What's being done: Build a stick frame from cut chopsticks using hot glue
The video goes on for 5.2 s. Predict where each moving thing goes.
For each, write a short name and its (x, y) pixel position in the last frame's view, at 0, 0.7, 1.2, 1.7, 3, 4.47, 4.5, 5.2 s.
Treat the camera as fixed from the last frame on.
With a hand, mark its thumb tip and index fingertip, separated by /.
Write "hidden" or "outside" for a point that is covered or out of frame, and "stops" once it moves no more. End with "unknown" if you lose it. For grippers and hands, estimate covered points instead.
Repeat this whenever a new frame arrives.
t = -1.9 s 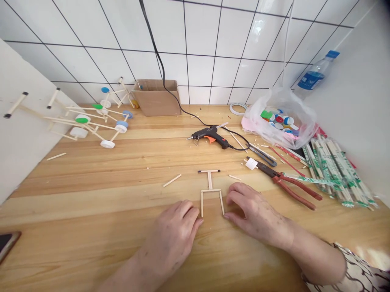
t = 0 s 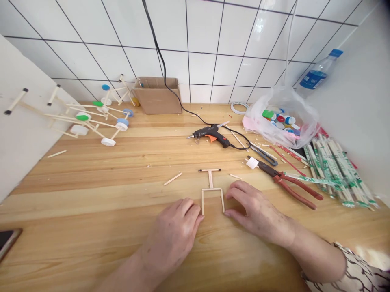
right hand: (229, 209)/(228, 205) (229, 209)/(224, 202) (228, 212)/(218, 206) stops

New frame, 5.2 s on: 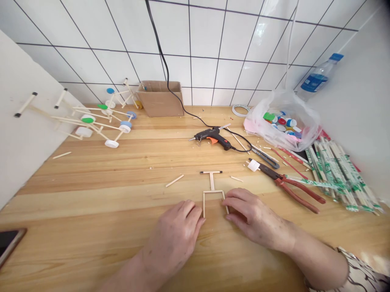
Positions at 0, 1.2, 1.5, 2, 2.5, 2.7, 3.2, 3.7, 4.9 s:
black hot glue gun: (212, 135) (212, 135) (212, 135) (212, 135) (212, 135) (212, 135) (212, 136) (211, 135) (257, 122)
left hand: (200, 215)/(201, 221) (199, 215)/(201, 221) (201, 215)/(202, 221) (200, 215)/(201, 222) (198, 217)/(200, 221) (194, 214)/(197, 221) (190, 210)/(194, 218) stops
right hand: (230, 213)/(222, 210) (230, 212)/(221, 209) (230, 213)/(221, 209) (230, 212)/(221, 209) (232, 207)/(225, 204) (238, 191)/(234, 188) (225, 147)/(225, 141) (219, 143)/(220, 135) (252, 137)/(257, 142)

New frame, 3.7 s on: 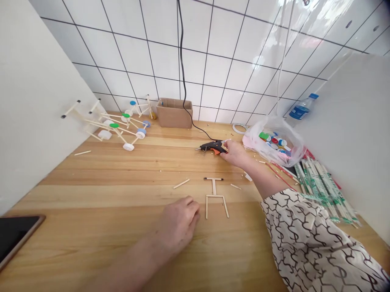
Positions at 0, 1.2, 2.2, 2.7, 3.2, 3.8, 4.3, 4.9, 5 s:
black hot glue gun: (214, 147) (253, 139) (214, 155) stops
left hand: (195, 211)/(197, 219) (196, 213)/(197, 219) (198, 212)/(199, 219) (198, 214)/(202, 217) (200, 214)/(204, 215) stops
right hand: (221, 154)/(222, 148) (250, 150)/(253, 154) (218, 159)/(219, 158) (236, 206)/(232, 210) (232, 210)/(228, 211) (230, 205)/(225, 205) (229, 206)/(225, 203) stops

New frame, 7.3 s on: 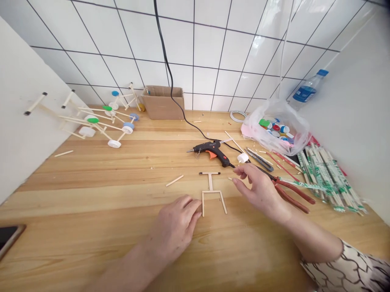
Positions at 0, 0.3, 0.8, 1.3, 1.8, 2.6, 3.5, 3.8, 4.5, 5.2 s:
black hot glue gun: (211, 148) (209, 148) (208, 146) (234, 121) (257, 174) (254, 187) (251, 189) stops
right hand: (235, 179)/(234, 174) (219, 155)/(221, 148) (216, 152)/(218, 154) (234, 129)/(236, 138) (254, 188)/(247, 180) (257, 200)/(261, 202) (255, 202)/(260, 204) (255, 201)/(262, 204) (254, 201)/(262, 204) (253, 201)/(257, 204)

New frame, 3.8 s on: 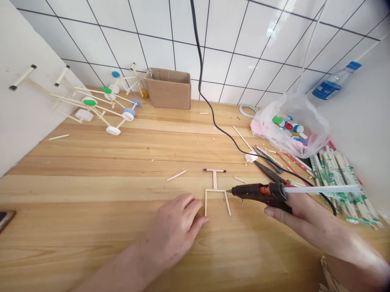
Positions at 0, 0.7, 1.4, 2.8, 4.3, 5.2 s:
black hot glue gun: (263, 194) (262, 194) (260, 194) (262, 193) (232, 143) (212, 144)
left hand: (201, 214)/(201, 214) (202, 214)/(201, 215) (202, 214)/(202, 216) (202, 214)/(202, 214) (201, 213)/(201, 214) (202, 210)/(207, 203)
right hand: (265, 207)/(271, 210) (264, 207)/(271, 210) (263, 206)/(266, 209) (263, 204)/(270, 210) (232, 151)/(233, 154) (231, 207)/(233, 209)

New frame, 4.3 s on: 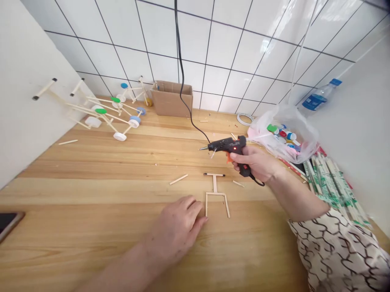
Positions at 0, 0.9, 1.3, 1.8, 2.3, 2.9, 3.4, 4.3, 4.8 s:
black hot glue gun: (230, 148) (212, 149) stops
left hand: (201, 215)/(202, 216) (203, 211)/(208, 205) (213, 193)/(219, 198) (216, 188)/(218, 196) (217, 189)/(218, 198) (217, 189)/(217, 199) stops
right hand: (230, 156)/(232, 159) (230, 209)/(232, 212) (228, 206)/(232, 211) stops

